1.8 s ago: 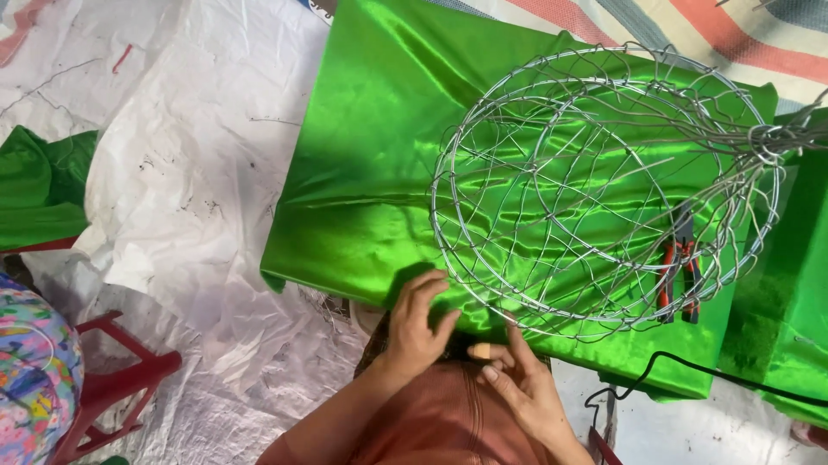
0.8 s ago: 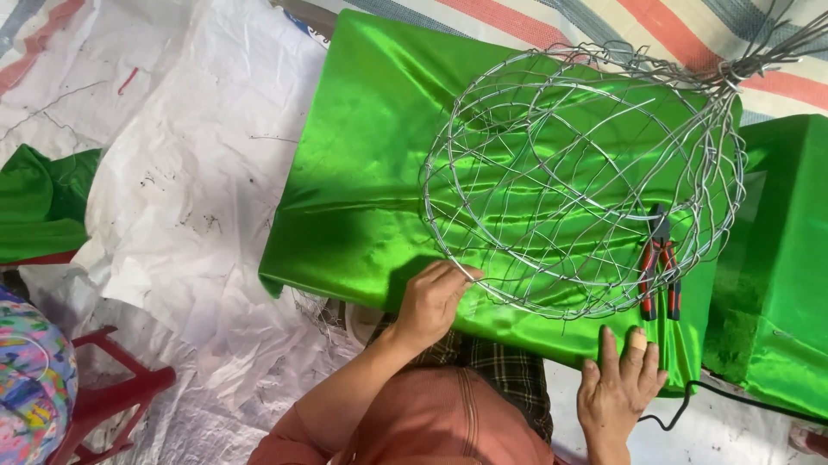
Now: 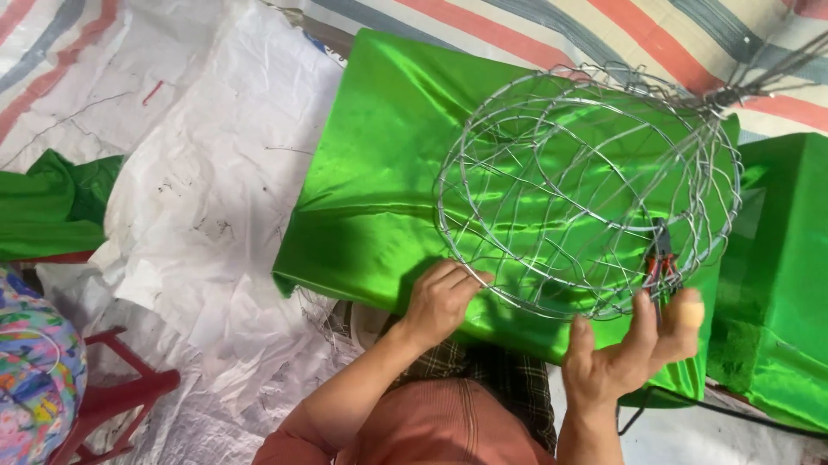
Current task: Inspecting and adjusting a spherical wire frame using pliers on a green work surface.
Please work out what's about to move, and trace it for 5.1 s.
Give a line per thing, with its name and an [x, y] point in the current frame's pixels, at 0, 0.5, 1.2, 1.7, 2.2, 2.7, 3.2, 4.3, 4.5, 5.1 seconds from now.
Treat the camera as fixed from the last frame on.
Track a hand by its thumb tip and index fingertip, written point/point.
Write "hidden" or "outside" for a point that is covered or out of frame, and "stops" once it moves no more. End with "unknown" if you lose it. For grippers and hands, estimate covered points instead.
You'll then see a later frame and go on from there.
spherical wire frame: [590, 194] [591, 180] [590, 192] [577, 200] [581, 213] [550, 223] [541, 218] [545, 211] stops
left hand: [477, 282]/[489, 278] [477, 266]/[488, 261] [481, 286]/[490, 282] [406, 278]/[422, 277] [463, 115]/[475, 111] [438, 137]/[453, 140] [430, 139]/[443, 128] [440, 136]/[454, 147] [440, 135]/[450, 133] [436, 135]/[447, 132]
right hand: [585, 318]/[644, 294] [582, 260]/[576, 272] [591, 284]/[589, 289] [583, 288]/[575, 305] [585, 341]/[586, 354] [570, 339]/[570, 355] [568, 331]/[573, 351] [601, 307]/[594, 319] stops

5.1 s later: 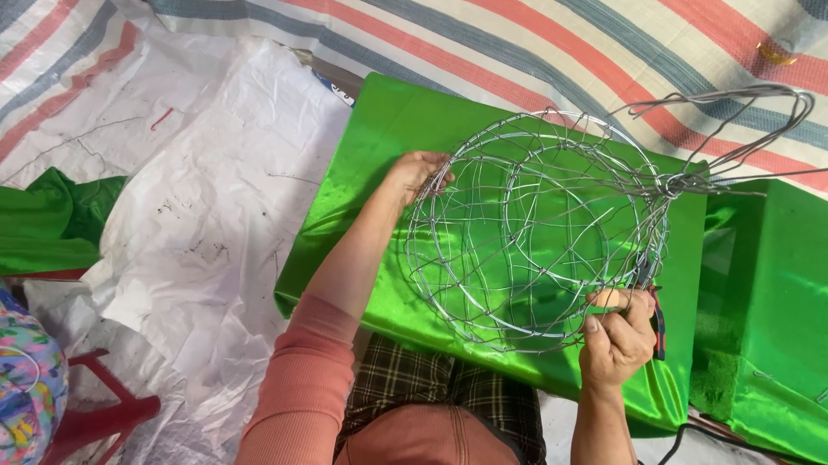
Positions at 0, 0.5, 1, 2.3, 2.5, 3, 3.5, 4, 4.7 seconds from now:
left hand: [437, 163]/[447, 161] [413, 160]/[418, 148] [407, 201]/[396, 169] [409, 336]/[398, 312] [406, 376]/[406, 346] [451, 370]/[406, 383] [391, 266]/[375, 233] [406, 182]/[406, 169] [409, 187]/[410, 177]
right hand: [591, 315]/[587, 332] [592, 314]/[587, 327] [587, 305]/[582, 317] [610, 314]/[625, 305] [609, 313]/[626, 299] [610, 315]/[619, 298] [608, 312]/[619, 295] [615, 309]/[628, 290] [609, 314]/[610, 288]

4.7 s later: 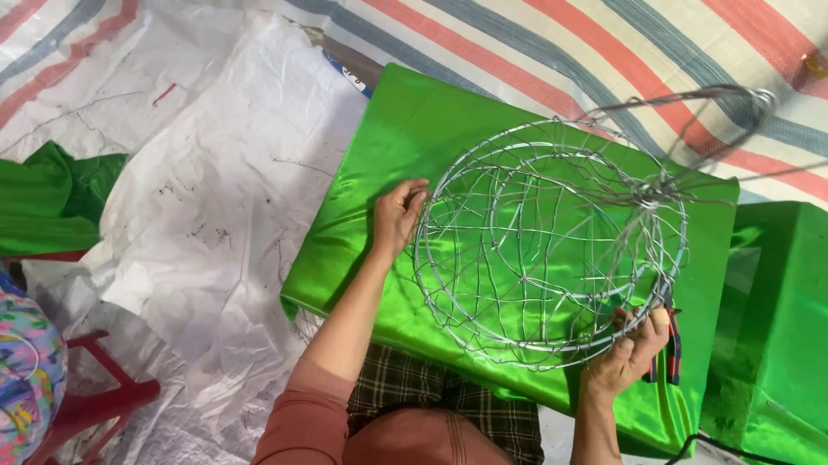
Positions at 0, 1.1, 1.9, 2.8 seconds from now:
left hand: [425, 193]/[427, 182] [422, 198]/[431, 194] [424, 194]/[428, 192] [394, 297]/[384, 273]
right hand: [633, 345]/[634, 314] [657, 336]/[658, 311] [636, 322]/[643, 307] [641, 326]/[670, 312]

